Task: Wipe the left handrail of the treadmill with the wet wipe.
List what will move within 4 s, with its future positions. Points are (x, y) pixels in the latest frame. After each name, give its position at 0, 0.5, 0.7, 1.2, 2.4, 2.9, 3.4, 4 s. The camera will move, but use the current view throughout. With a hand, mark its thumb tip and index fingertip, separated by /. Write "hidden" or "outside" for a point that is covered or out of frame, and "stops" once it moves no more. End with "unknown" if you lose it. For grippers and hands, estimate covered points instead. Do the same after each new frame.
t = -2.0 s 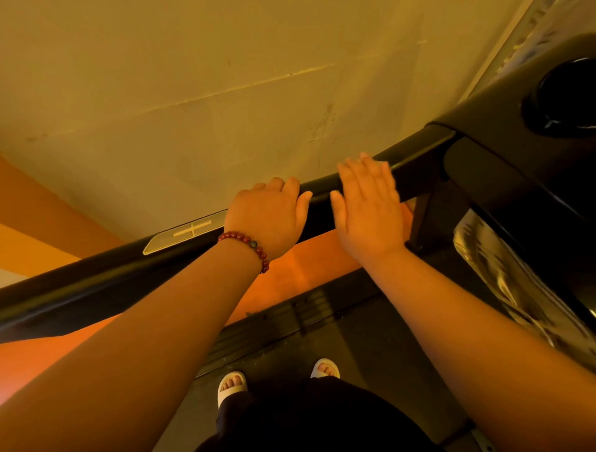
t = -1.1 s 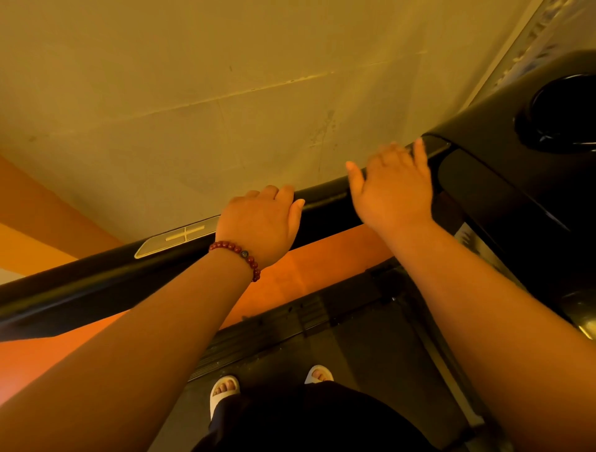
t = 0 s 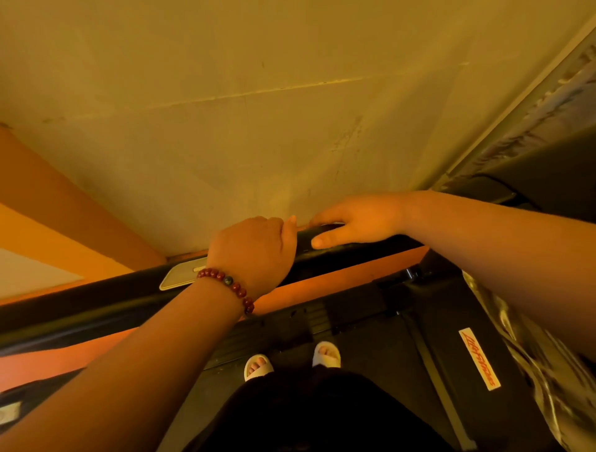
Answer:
left hand: (293, 212)/(280, 242) (290, 209)/(283, 234) (275, 207)/(270, 239) (279, 207)/(271, 234) (251, 214)/(240, 245) (244, 215)/(238, 246) (224, 230)/(219, 261) (201, 234)/(197, 269)
right hand: (308, 240)/(303, 234) (291, 245)/(281, 247) (302, 248)/(292, 255) (301, 249)/(279, 245) (285, 252)/(257, 245) (270, 254)/(242, 243) (275, 267)/(234, 249) (261, 270)/(227, 264)

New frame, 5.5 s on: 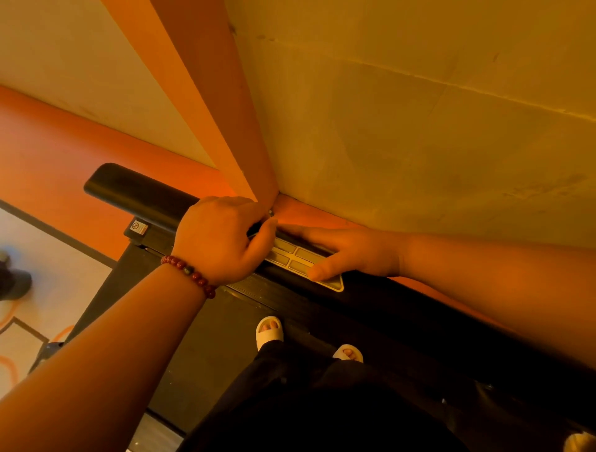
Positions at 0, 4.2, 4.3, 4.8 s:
left hand: (275, 213)/(264, 230) (168, 186)/(174, 195) stops
right hand: (299, 274)/(277, 232) (194, 207)/(190, 191) (177, 215)/(184, 192) (184, 220)/(190, 207)

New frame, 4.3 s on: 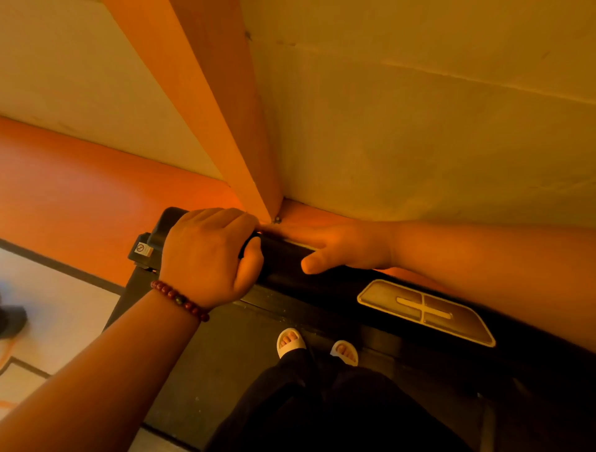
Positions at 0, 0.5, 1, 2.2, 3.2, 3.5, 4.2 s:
left hand: (257, 232)/(254, 238) (255, 231)/(252, 238) (214, 216)/(219, 225) (184, 213)/(203, 214) unknown
right hand: (284, 270)/(260, 232) (283, 272)/(260, 246) (261, 247)/(242, 246) (202, 235)/(196, 221) (195, 224)/(187, 212) (187, 219)/(185, 206) (170, 229)/(202, 208)

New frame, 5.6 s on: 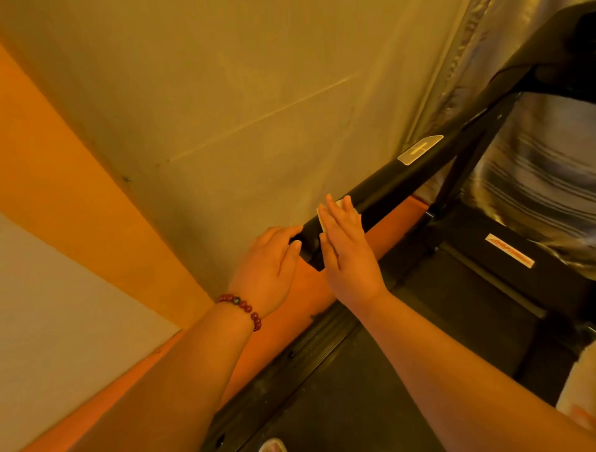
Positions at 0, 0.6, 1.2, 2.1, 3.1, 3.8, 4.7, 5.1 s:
white wet wipe: (339, 207) (318, 247) (312, 267) (318, 278) (317, 267) (312, 255) (303, 253) (315, 263)
left hand: (296, 240)/(300, 227) (297, 240)/(304, 223) (306, 272)/(304, 245) (303, 280)/(288, 253) (311, 262)/(302, 240) (306, 255)/(302, 230) (303, 266)/(287, 218) (309, 263)/(298, 234)
right hand: (319, 231)/(321, 201) (321, 251)/(325, 217) (306, 265)/(327, 243) (318, 272)/(325, 270) (342, 231)/(319, 227) (339, 241)/(319, 222) (336, 249)/(320, 220) (342, 230)/(319, 229)

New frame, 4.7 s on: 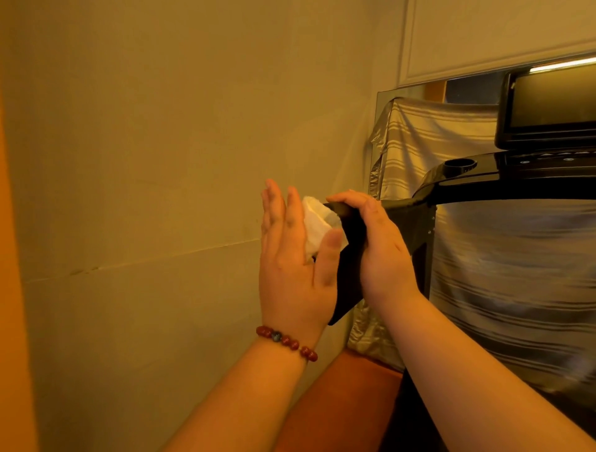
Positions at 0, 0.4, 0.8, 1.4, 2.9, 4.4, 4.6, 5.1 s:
white wet wipe: (319, 224) (338, 242) (330, 259) (337, 215) (330, 277) (327, 237) (330, 254) (332, 262)
left hand: (327, 221)/(290, 185) (331, 236)/(309, 193) (327, 265)/(303, 218) (320, 213)/(298, 174) (332, 285)/(299, 245) (327, 245)/(290, 204) (331, 266)/(305, 221) (333, 272)/(306, 221)
right hand: (365, 204)/(329, 198) (359, 208)/(332, 198) (353, 216)/(334, 196) (351, 208)/(336, 197) (361, 214)/(337, 200) (369, 216)/(341, 198) stops

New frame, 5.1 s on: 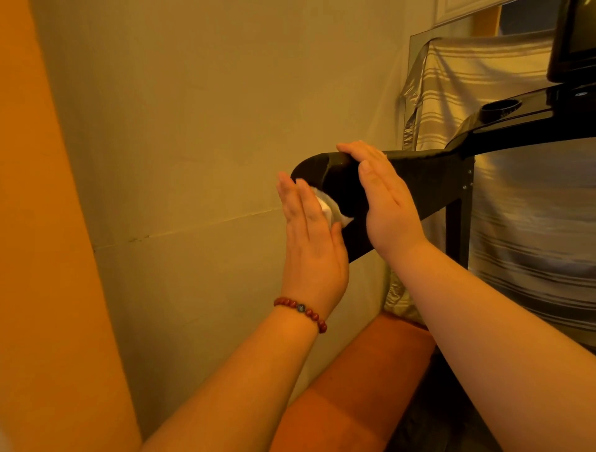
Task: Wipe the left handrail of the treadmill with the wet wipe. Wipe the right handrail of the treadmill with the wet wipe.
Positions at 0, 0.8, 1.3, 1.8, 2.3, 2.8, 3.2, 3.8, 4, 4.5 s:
white wet wipe: (331, 209) (345, 158) (346, 155) (353, 150) (348, 153) (332, 142) (343, 94) (365, 117) (355, 170) (358, 178)
left hand: (333, 218)/(304, 172) (344, 157)/(332, 122) (342, 154)/(327, 134) (339, 146)/(341, 128) (351, 147)/(343, 135) (340, 137)/(333, 137) (338, 83)/(338, 76) (329, 103)/(342, 118) (337, 137)/(345, 137) (344, 149)/(353, 146)
right hand: (366, 164)/(340, 147) (365, 150)/(341, 147) (358, 142)/(341, 148) (425, 155)/(409, 156) (354, 152)/(358, 151) (346, 125)/(345, 131) (367, 85)/(373, 82) (382, 117)/(398, 79) (370, 155)/(378, 146) (359, 159)/(373, 183)

